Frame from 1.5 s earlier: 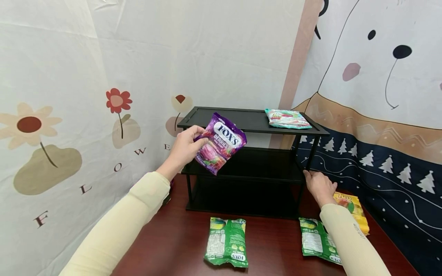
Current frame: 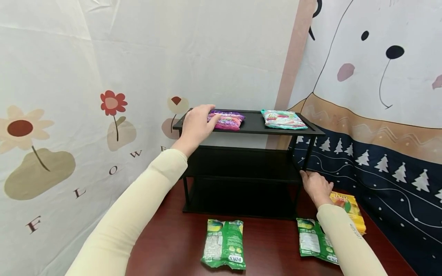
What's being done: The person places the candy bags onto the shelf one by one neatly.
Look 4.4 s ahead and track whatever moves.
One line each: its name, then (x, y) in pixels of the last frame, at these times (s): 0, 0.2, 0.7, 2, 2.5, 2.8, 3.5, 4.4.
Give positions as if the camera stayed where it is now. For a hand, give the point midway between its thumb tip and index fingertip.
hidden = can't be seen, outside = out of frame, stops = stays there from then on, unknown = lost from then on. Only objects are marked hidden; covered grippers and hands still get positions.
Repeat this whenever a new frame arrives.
left hand: (212, 111) (216, 119) (217, 127) (225, 128) (226, 126) (227, 129) (217, 144) (202, 196)

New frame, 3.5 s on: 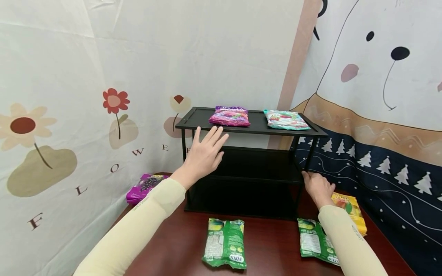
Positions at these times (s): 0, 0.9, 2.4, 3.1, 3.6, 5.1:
green Fox's candy bag: (225, 243) (225, 243) (224, 241) (208, 218) (210, 211) (224, 234)
left hand: (220, 144) (204, 195) (203, 226) (195, 198) (209, 200) (217, 239)

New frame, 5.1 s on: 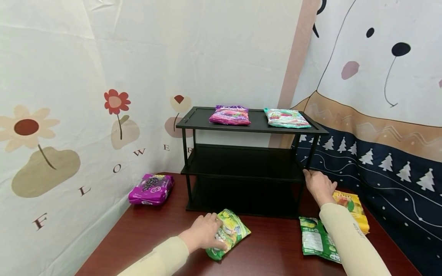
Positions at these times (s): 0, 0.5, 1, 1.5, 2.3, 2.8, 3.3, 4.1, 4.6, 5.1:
green Fox's candy bag: (225, 233) (221, 234) (222, 238) (222, 237) (220, 240) (216, 239) (216, 240) (219, 243) (222, 242) (229, 235)
left hand: (219, 238) (212, 238) (207, 232) (209, 229) (208, 230) (205, 224) (196, 234) (203, 235) (208, 233) (218, 222)

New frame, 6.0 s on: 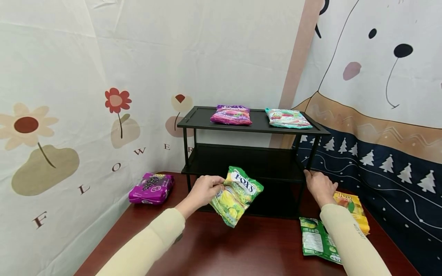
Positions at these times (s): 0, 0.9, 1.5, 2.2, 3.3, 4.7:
green Fox's candy bag: (235, 195) (227, 160) (226, 164) (226, 164) (226, 158) (226, 158)
left hand: (221, 186) (209, 155) (209, 154) (221, 176) (223, 175) (198, 160)

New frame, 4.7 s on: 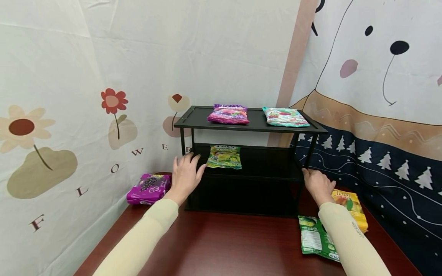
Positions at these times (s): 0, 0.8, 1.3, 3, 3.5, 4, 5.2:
green Fox's candy bag: (318, 238) (318, 238) (318, 238) (317, 236) (309, 237) (300, 238) (292, 226)
left hand: (196, 160) (180, 158) (179, 163) stops
right hand: (299, 173) (300, 170) (300, 170) (296, 235) unknown

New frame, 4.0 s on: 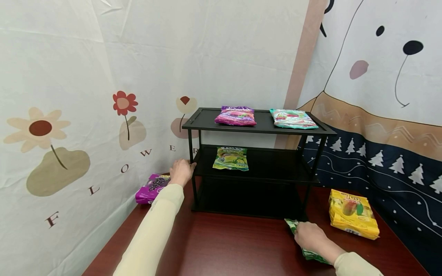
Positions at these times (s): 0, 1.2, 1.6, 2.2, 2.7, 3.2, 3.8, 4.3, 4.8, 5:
green Fox's candy bag: (307, 242) (299, 228) (306, 240) (295, 240) (289, 238) (280, 239) (279, 239) (283, 237) stops
right hand: (294, 239) (295, 215) (306, 218) (282, 233) (274, 238) (269, 236) (269, 241) (273, 244) (283, 232) (295, 238)

